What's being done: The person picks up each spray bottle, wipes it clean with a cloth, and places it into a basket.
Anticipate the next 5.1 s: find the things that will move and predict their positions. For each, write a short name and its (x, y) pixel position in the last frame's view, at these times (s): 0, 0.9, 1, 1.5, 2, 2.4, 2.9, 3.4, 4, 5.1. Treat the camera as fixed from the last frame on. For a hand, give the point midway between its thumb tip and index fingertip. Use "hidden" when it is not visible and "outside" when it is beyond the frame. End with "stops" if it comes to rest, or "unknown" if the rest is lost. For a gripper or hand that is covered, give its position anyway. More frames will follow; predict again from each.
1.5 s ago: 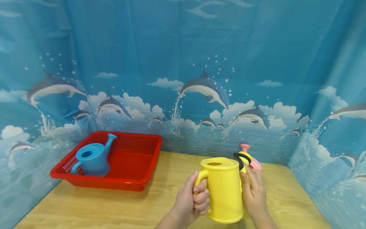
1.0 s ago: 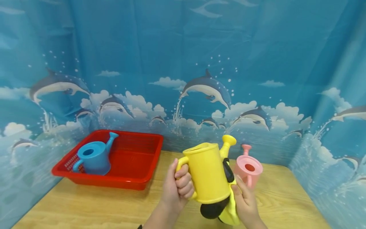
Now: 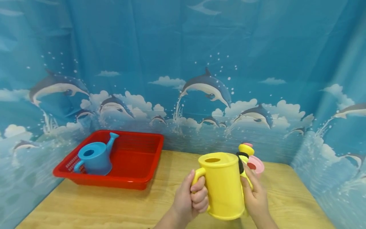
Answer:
yellow watering can: (222, 186) (207, 171) (205, 172) (203, 171) (206, 178) (197, 169) (195, 169) (199, 174) (207, 183) (196, 184)
yellow and black cloth: (245, 173) (231, 200) (231, 198) (240, 191) (244, 189) (243, 190) (244, 189) (244, 190) (232, 195) (220, 201)
left hand: (191, 181) (178, 169) (179, 169) (195, 179) (203, 188) (204, 189) (201, 190) (203, 196) (214, 209) (215, 214)
right hand: (241, 169) (233, 177) (236, 176) (250, 170) (259, 166) (256, 165) (258, 166) (257, 165) (229, 180) (202, 193)

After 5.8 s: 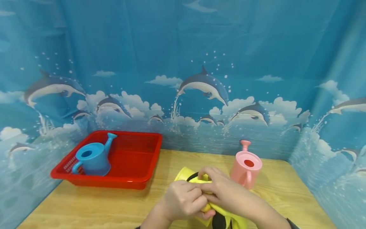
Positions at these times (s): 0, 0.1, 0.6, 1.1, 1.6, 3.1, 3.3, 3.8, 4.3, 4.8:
yellow watering can: (189, 179) (186, 178) (186, 180) (205, 208) (189, 187) (196, 194) (194, 192) (203, 202) (196, 196) (193, 193)
yellow and black cloth: (220, 211) (222, 212) (220, 212) (220, 203) (223, 208) (227, 206) (228, 210) (226, 203) (225, 202) (231, 209)
left hand: (205, 207) (203, 206) (202, 207) (203, 211) (195, 210) (191, 213) (190, 212) (201, 221) (189, 214) (187, 211)
right hand: (194, 193) (196, 196) (198, 194) (182, 182) (192, 190) (199, 186) (206, 191) (191, 182) (193, 180) (209, 190)

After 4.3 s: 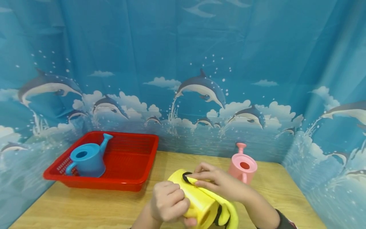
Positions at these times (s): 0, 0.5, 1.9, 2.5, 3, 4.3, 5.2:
yellow and black cloth: (222, 204) (228, 210) (226, 209) (228, 203) (227, 207) (226, 202) (229, 209)
left hand: (187, 215) (185, 212) (179, 215) (191, 218) (179, 211) (187, 217) (177, 215)
right hand: (190, 182) (207, 192) (200, 186) (189, 171) (197, 178) (189, 169) (200, 177)

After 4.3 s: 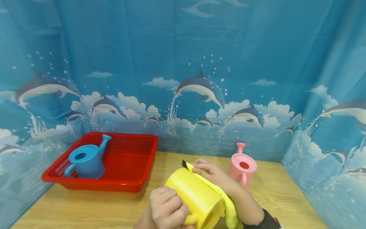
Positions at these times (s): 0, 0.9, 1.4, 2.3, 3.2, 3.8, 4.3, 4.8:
yellow watering can: (195, 197) (191, 195) (188, 195) (185, 194) (195, 197) (191, 196) (204, 204) (205, 204)
yellow and black cloth: (226, 202) (229, 209) (233, 213) (232, 218) (235, 216) (229, 220) (241, 219) (235, 205)
left hand: (188, 218) (177, 216) unknown
right hand: (189, 169) (200, 178) (193, 173) (206, 192) (196, 178) (206, 187) (196, 176) (203, 170)

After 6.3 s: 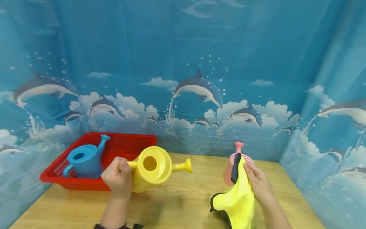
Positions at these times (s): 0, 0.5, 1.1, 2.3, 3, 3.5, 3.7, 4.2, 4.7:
yellow watering can: (151, 169) (130, 161) (116, 150) (110, 158) (114, 160) (111, 162) (111, 163) (111, 164) (108, 163)
yellow and black cloth: (237, 198) (235, 198) (238, 198) (244, 199) (245, 199) (246, 198) (249, 198) (257, 198) (262, 196)
left hand: (123, 163) (99, 156) (89, 154) (97, 156) (99, 159) (96, 170) (97, 173) (97, 170) (129, 153)
right hand: (243, 161) (239, 162) (241, 162) (245, 164) (243, 165) (246, 164) (249, 163) (258, 162) (264, 161)

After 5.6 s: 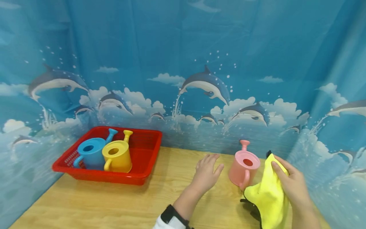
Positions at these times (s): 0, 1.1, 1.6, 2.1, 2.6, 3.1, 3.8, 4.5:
pink watering can: (244, 169) (244, 167) (244, 167) (241, 166) (231, 166) (218, 170) (216, 184) (205, 170)
yellow and black cloth: (269, 195) (273, 194) (274, 193) (274, 192) (273, 190) (263, 190) (242, 189) (233, 190)
left hand: (220, 161) (249, 183) (247, 180) (238, 166) (222, 156) (204, 157) (207, 170) (191, 162)
right hand: (272, 159) (280, 158) (281, 158) (282, 157) (284, 154) (263, 156) (220, 171) (206, 185)

